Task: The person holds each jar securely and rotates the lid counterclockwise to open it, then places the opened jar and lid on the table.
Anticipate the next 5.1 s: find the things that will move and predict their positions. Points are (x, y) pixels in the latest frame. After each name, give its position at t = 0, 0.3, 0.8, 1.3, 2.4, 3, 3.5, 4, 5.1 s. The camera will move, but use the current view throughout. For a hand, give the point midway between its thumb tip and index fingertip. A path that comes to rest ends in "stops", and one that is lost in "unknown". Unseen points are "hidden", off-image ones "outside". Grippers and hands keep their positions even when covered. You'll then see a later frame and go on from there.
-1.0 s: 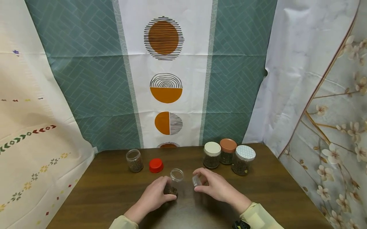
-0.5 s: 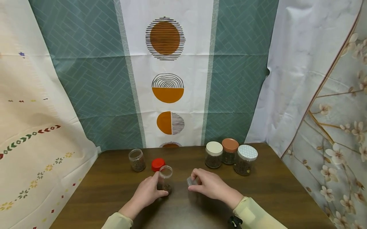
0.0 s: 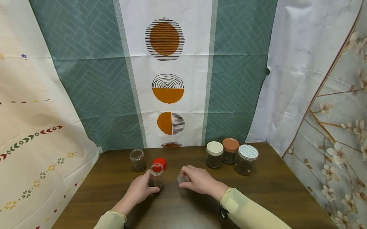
small clear spice jar: (156, 178) (150, 175) (141, 174) (136, 174) (133, 172) stops
small translucent lid: (182, 179) (174, 179) (163, 181) (158, 182) (154, 180) (154, 179) (154, 179) stops
left hand: (155, 184) (150, 183) (142, 181) (137, 180) (134, 179) (134, 179) (134, 178) (134, 178) (127, 169)
right hand: (180, 183) (172, 183) (161, 185) (156, 186) (153, 183) (153, 182) (154, 182) (153, 182) (159, 178)

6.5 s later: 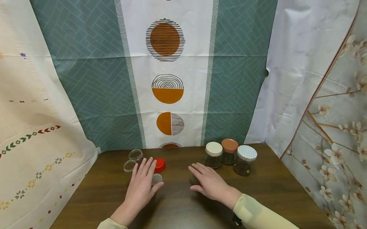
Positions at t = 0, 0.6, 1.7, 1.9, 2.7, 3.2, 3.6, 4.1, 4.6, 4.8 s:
glass jar with cream lid: (213, 155) (213, 155) (213, 155) (213, 155) (212, 155) (212, 155) (212, 155) (211, 157) (209, 161) (207, 162)
left hand: (158, 173) (165, 175) (176, 177) (176, 178) (180, 177) (180, 178) stops
right hand: (188, 177) (198, 176) (207, 166) (208, 163) (212, 157) (212, 157) (211, 158) (211, 161) (208, 165) (207, 166)

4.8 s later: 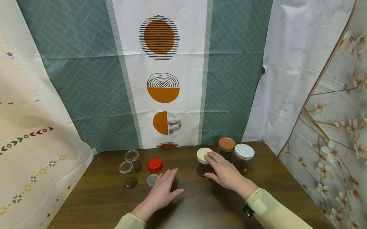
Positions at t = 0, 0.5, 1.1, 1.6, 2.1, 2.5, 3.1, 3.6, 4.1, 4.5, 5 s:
glass jar with cream lid: (204, 162) (201, 165) (197, 170) (194, 172) (192, 176) (190, 178) (187, 182) stops
right hand: (204, 166) (201, 170) (197, 175) (195, 178) (193, 181) (192, 184) (190, 190) stops

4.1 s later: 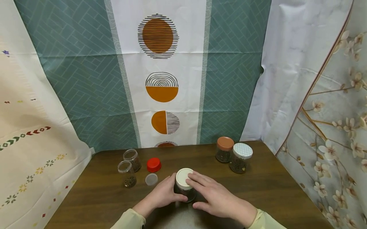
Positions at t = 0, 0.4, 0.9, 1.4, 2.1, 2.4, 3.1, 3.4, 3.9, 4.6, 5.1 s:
right hand: (188, 193) (188, 191) (189, 190) (191, 188) (193, 187) (192, 187) (192, 187) (190, 182) (187, 176) stops

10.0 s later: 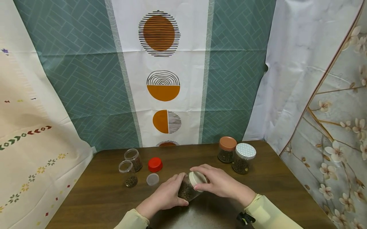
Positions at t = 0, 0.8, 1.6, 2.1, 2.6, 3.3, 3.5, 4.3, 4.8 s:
right hand: (190, 179) (191, 182) (193, 185) (193, 186) (190, 178) (190, 178) (190, 178) (189, 183) (191, 187)

